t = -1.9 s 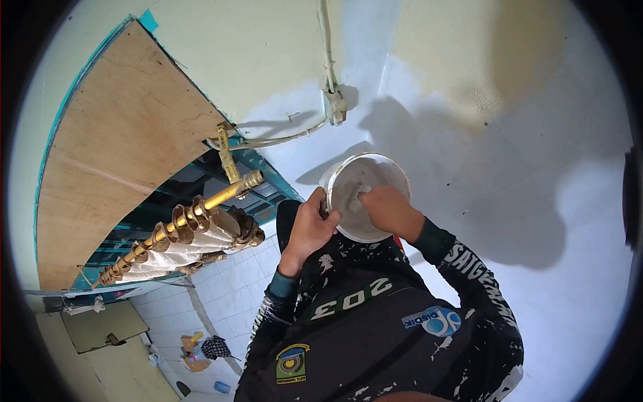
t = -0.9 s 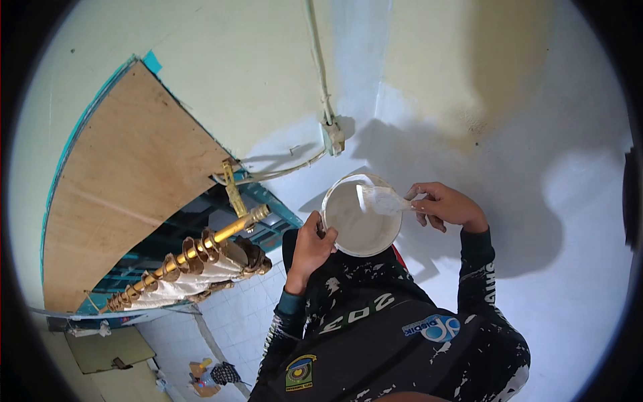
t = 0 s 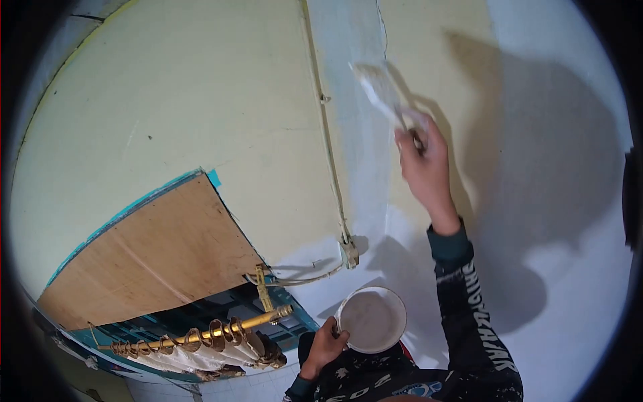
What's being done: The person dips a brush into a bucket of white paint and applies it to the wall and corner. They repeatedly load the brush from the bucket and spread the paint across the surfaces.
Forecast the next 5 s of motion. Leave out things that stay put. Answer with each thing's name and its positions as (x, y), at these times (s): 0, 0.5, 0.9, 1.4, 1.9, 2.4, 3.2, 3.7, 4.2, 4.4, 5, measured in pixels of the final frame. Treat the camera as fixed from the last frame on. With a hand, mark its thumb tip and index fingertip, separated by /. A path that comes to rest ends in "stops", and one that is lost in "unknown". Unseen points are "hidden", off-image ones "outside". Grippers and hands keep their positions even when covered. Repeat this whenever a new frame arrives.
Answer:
white paintbrush: (384, 95) outside (351, 13) (328, 2) (340, 50) (351, 101) (363, 124) (354, 144) (366, 113) (353, 159) (362, 206)
right hand: (399, 135)/(399, 115) outside (364, 27)/(368, 10) (342, 18)/(343, 4) outside (372, 124)/(368, 113) (386, 140)/(382, 126) (365, 176)/(363, 158) (381, 141)/(379, 125) (363, 191)/(362, 171) (370, 213)/(370, 206)

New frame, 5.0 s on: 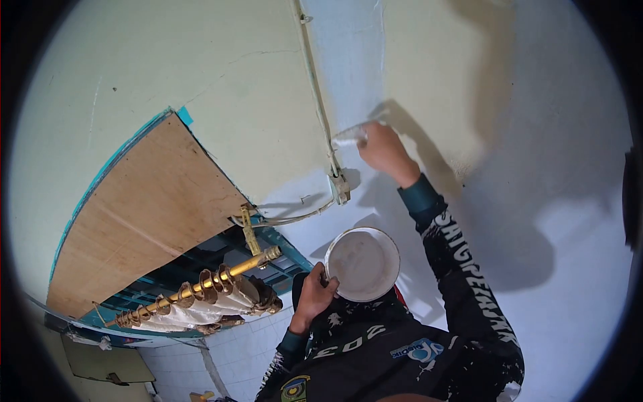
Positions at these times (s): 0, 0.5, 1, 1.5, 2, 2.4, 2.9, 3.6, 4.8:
white paintbrush: (353, 135) (362, 22) (354, 142) (348, 85) (340, 67) (372, 160) (376, 77) (373, 112) (354, 263)
right hand: (362, 142)/(362, 136) (372, 36)/(373, 23) (366, 164)/(364, 150) (359, 96)/(358, 86) (351, 100)/(351, 84) (380, 171)/(378, 161) (386, 82)/(390, 68) (384, 132)/(385, 124) (367, 269)/(366, 269)

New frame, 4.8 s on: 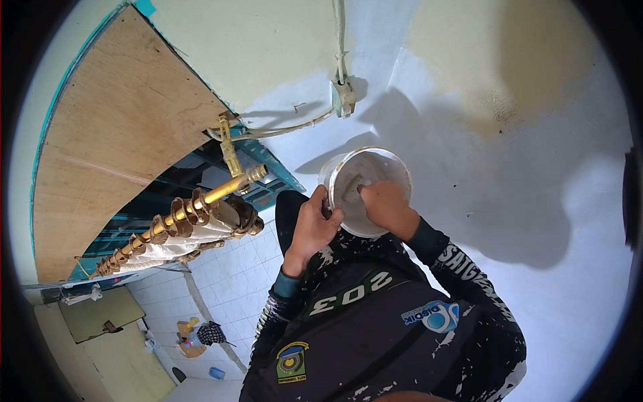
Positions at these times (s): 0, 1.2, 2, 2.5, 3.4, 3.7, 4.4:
white paintbrush: (355, 191) (391, 183) (401, 130) (382, 54) (369, 51) (372, 76) (374, 80)
right hand: (369, 200)/(367, 199) (414, 195)/(413, 199) (428, 158)/(414, 157) (393, 90)/(396, 71) (379, 92)/(379, 71) (385, 110)/(383, 90) (388, 109)/(385, 91)

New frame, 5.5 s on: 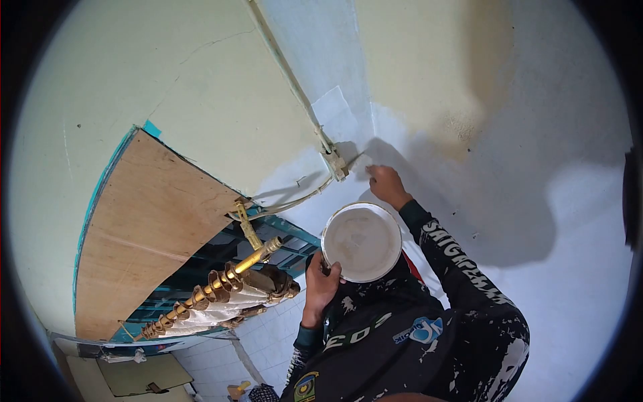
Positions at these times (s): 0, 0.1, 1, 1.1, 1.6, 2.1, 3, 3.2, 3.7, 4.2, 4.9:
white paintbrush: (361, 165) (357, 156) (341, 119) (351, 135) (337, 69) (362, 147) (346, 115) (353, 102) (361, 157) (350, 140) (361, 155)
right hand: (373, 178)/(369, 170) (367, 167)/(364, 161) (356, 147)/(350, 131) (365, 157)/(359, 143) (355, 107)/(352, 87) (373, 170)/(368, 156) (361, 137)/(360, 125) (365, 134)/(364, 119) (372, 181)/(366, 167) (360, 150)/(360, 141) (371, 176)/(368, 165)

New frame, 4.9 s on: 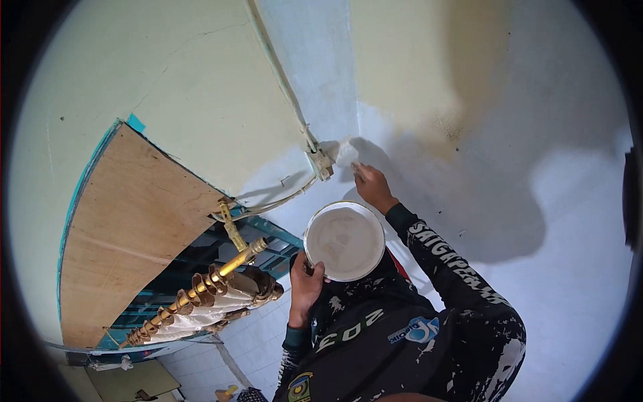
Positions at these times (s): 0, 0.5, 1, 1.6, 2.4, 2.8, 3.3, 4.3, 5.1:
white paintbrush: (347, 155) (356, 124) outside (368, 156) (346, 242) (344, 246) (343, 246) (362, 194) hidden
right hand: (357, 175)/(353, 165) (363, 134)/(363, 124) (360, 16)/(359, 2) (379, 176)/(380, 165) (361, 245)/(355, 242) (356, 250)/(353, 247) (356, 251)/(352, 248) (399, 205)/(387, 202) unknown

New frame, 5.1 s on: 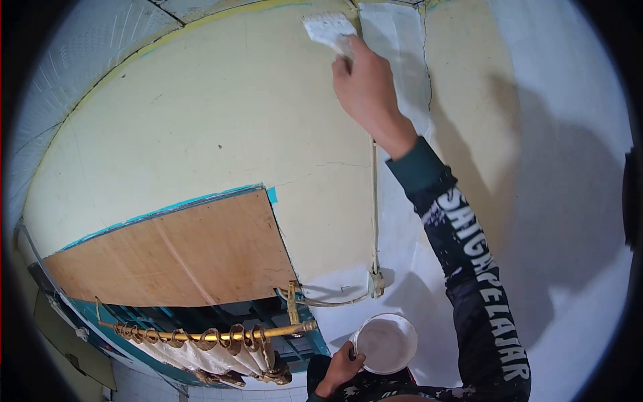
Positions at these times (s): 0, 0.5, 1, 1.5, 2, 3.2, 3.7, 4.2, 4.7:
white paintbrush: (335, 34) (366, 26) (398, 20) (385, 25) (393, 32) (420, 122) (419, 126) (419, 122) (419, 119)
right hand: (342, 61)/(345, 49) (370, 47)/(377, 38) (400, 32)/(408, 20) (392, 39)/(398, 28) (403, 41)/(409, 31) (430, 139)/(433, 124) (432, 111)/(436, 114) (431, 15)/(433, 22) (430, 134)/(432, 126)

